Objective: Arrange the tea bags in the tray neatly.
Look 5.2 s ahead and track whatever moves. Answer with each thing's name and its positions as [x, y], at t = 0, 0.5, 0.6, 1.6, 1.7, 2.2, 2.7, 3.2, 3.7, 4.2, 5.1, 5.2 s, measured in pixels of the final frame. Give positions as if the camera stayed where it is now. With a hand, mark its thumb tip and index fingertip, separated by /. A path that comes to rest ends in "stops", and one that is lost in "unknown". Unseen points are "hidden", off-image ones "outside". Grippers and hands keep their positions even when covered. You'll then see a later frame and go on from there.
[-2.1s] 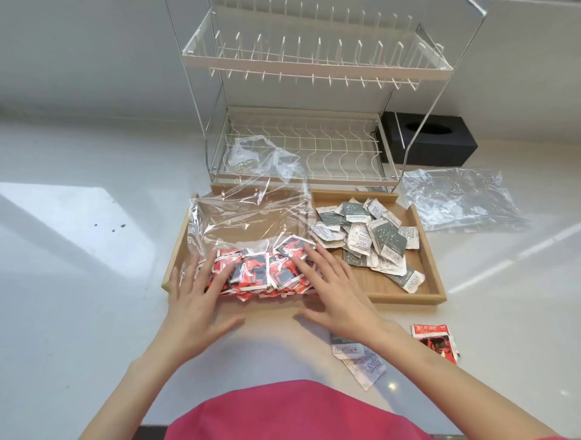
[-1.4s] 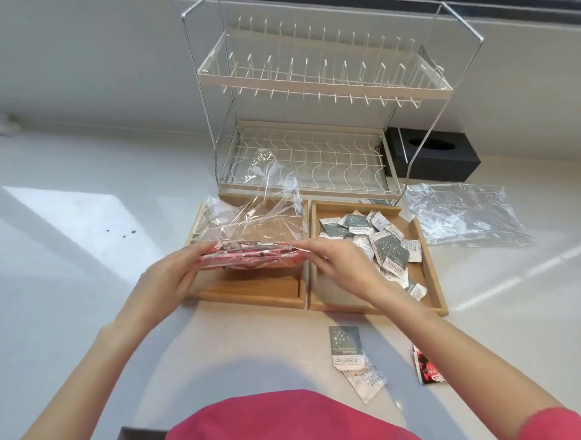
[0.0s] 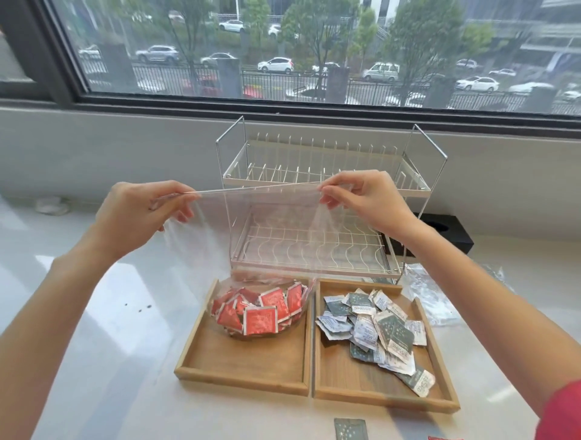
clear plastic bag: [254, 247] [267, 207] [276, 201] [320, 324] [321, 328] [322, 335] [338, 339] [373, 298] [509, 316] [558, 320] [455, 298] [455, 298]
pile of red tea bags: [259, 308] [250, 320] stops
left hand: [193, 193]/[200, 199] [205, 149]/[216, 151] [212, 137]/[224, 140] [256, 371]/[269, 361] [272, 385]/[280, 365] [264, 300]/[256, 291] [270, 299]/[273, 280] [299, 299]/[314, 288] [429, 284]/[443, 287] [465, 267]/[479, 265] [445, 278]/[417, 261] [444, 279]/[418, 262]
right hand: [325, 188]/[318, 189] [343, 141]/[335, 143] [359, 125]/[347, 122] [392, 380]/[382, 375] [385, 385]/[378, 378] [388, 308]/[386, 303] [391, 305]/[390, 290] [459, 306]/[457, 287] outside outside [483, 279]/[480, 264] [484, 279]/[480, 264]

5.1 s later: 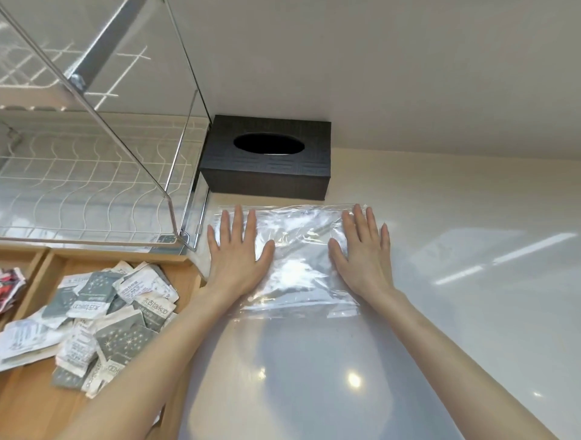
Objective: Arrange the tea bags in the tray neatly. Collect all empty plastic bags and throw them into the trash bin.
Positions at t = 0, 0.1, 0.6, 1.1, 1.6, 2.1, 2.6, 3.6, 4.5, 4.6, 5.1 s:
white printed tea bag: outside outside outside outside outside outside outside outside outside outside [54, 426]
left hand: [271, 240]/[249, 207] [272, 240]/[251, 207] [261, 240]/[244, 202] [122, 409]/[142, 327] outside outside outside outside outside outside outside
right hand: [334, 236]/[347, 208] [334, 238]/[347, 208] [332, 243]/[340, 208] [205, 388]/[210, 343] outside outside outside outside outside outside [48, 417]/[46, 397]

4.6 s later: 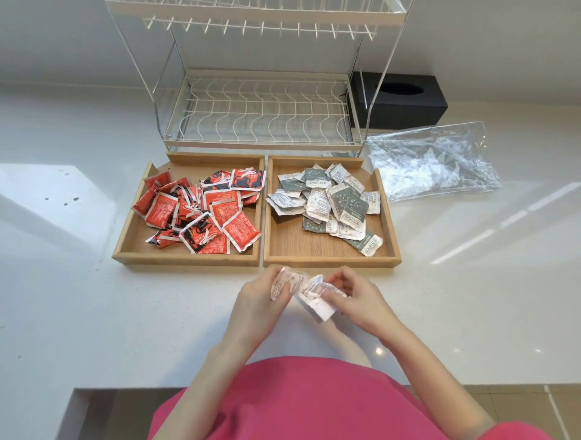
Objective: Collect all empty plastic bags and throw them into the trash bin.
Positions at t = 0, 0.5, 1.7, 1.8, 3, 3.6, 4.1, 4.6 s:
clear plastic bag: [432, 162] [432, 162] [432, 162] [432, 162] [409, 175] [469, 183] [483, 239] [394, 360]
clear plastic bag: [432, 165] [432, 165] [432, 165] [432, 165] [409, 178] [464, 186] [479, 241] [391, 362]
gray-green tea bag with white label: [286, 284] [299, 219] [303, 241] stops
white printed tea bag: [319, 298] [335, 236] stops
left hand: [287, 280]/[286, 274] [295, 219]/[300, 215] [421, 201]/[414, 188] [432, 203]/[423, 192] [444, 182]/[447, 183] [467, 197]/[454, 193] [490, 250]/[465, 243] [418, 415]/[375, 364]
right hand: [322, 293]/[324, 287] [339, 225]/[333, 216] [454, 212]/[452, 180] [466, 210]/[462, 179] [429, 156]/[425, 137] [516, 170]/[522, 164] [537, 231]/[526, 220] [439, 349]/[432, 336]

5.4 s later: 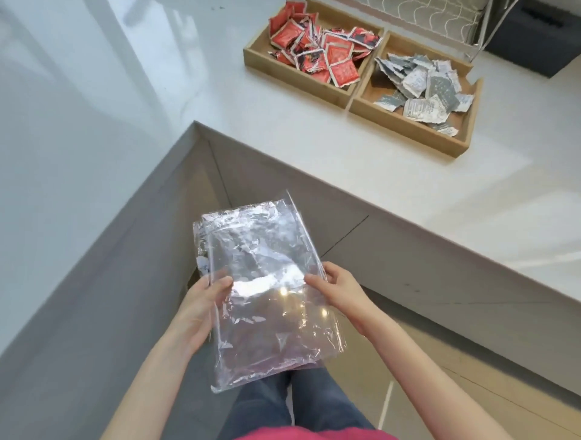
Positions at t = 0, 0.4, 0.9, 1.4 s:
clear plastic bag: [268, 290] [251, 298] [236, 300] [233, 284]
clear plastic bag: [263, 292] [250, 300] [236, 302] [233, 285]
left hand: [233, 279]/[235, 271] [213, 289]/[209, 283] [214, 303]/[200, 298] [220, 288]/[213, 284]
right hand: [305, 277]/[302, 272] [276, 275]/[277, 272] [256, 283]/[259, 276] [250, 270]/[256, 269]

